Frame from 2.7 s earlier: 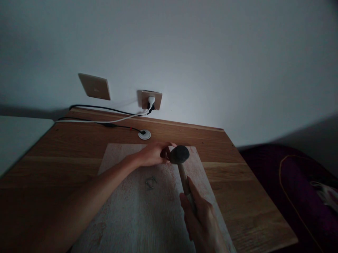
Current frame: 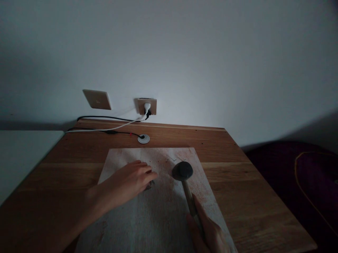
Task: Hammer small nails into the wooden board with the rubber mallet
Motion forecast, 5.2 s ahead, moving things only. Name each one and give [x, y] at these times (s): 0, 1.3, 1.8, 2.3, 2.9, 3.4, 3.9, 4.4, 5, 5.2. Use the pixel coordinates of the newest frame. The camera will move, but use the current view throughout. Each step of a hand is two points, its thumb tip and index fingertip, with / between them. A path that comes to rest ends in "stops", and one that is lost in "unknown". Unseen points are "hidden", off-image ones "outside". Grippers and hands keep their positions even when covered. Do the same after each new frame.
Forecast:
black rubber mallet: [186, 186] [186, 185] [186, 186] [181, 180] [170, 168] [175, 165] [170, 169] [176, 165] [171, 170] [170, 170]
left hand: [147, 180]/[151, 184] [157, 160]/[160, 161] [156, 161]/[158, 163] [157, 162]/[162, 155] [156, 162]/[164, 153] [157, 162]/[164, 152] [154, 163]/[164, 152] [158, 162]/[163, 156] [154, 162]/[164, 151] [155, 163]/[164, 151]
right hand: [193, 211]/[188, 192] [194, 210]/[189, 189] [193, 212]/[188, 189] [183, 203]/[183, 188] [171, 188]/[173, 176] [175, 189]/[178, 174] [171, 189]/[172, 176] [175, 190]/[179, 175] [171, 189]/[175, 178] [172, 189]/[175, 178]

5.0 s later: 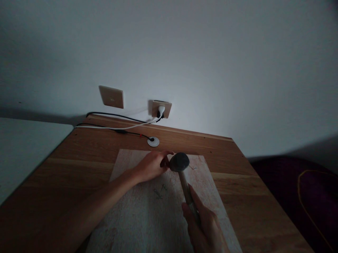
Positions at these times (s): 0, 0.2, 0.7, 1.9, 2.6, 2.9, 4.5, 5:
left hand: [164, 167]/[175, 157] [165, 168]/[176, 157] [168, 168]/[176, 156] [164, 167]/[175, 155] [167, 167]/[176, 156] [168, 169]/[174, 156] [159, 163]/[161, 166] [159, 165]/[160, 167]

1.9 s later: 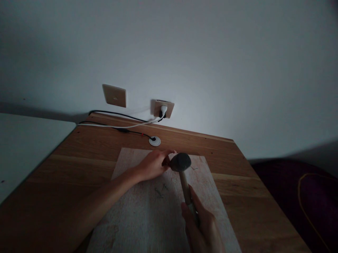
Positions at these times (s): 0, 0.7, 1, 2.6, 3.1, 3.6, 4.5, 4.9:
black rubber mallet: [183, 177] [186, 180] hidden hidden hidden hidden [175, 175] [176, 175]
left hand: [166, 166]/[177, 155] [168, 166]/[177, 155] [169, 169]/[176, 155] [161, 162]/[163, 165] [161, 164]/[162, 166] [161, 166]/[163, 161] [159, 166]/[166, 161] [160, 166]/[169, 158]

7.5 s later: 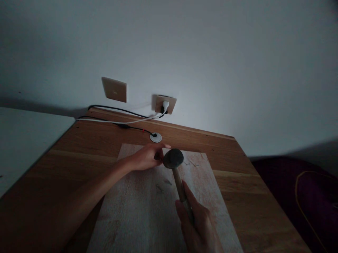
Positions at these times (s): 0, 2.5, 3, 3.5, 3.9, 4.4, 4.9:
black rubber mallet: [176, 174] hidden hidden [184, 180] [170, 172] [172, 172] [168, 171]
left hand: [160, 161]/[172, 149] [155, 159]/[159, 161] [154, 160]/[158, 163] [154, 162]/[162, 154] [153, 162]/[163, 152] [155, 162]/[163, 153] [151, 162]/[162, 155]

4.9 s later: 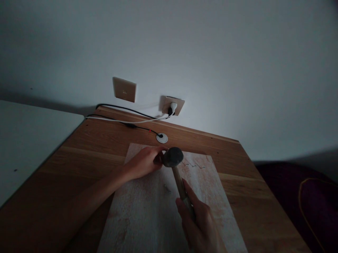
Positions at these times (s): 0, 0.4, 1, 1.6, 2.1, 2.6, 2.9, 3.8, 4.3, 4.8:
black rubber mallet: [176, 172] [185, 170] [178, 173] stops
right hand: [179, 195]/[179, 181] [185, 198]/[186, 182] [179, 197]/[181, 183] [181, 197]/[182, 183] [179, 198]/[180, 183] [178, 197]/[180, 183] [178, 198]/[180, 183] [179, 197]/[179, 183] [180, 199]/[180, 184] [181, 201]/[182, 184]

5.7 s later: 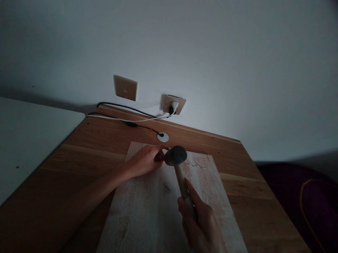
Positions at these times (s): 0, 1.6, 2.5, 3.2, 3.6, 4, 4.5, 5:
black rubber mallet: [178, 171] [193, 191] [195, 192] [195, 192] [194, 192] [181, 175] [171, 169] [171, 169]
left hand: [160, 161]/[171, 152] [166, 187]/[173, 187] [155, 155]/[157, 158] [156, 158]/[163, 159] [157, 159]/[164, 155] [156, 160]/[164, 153] [153, 161]/[164, 154] [155, 161]/[162, 156]
right hand: [181, 195]/[181, 182] [196, 220]/[192, 201] [201, 225]/[195, 200] [201, 221]/[196, 201] [200, 219]/[194, 200] [186, 203]/[183, 183] [173, 193]/[172, 177] [172, 194]/[172, 177]

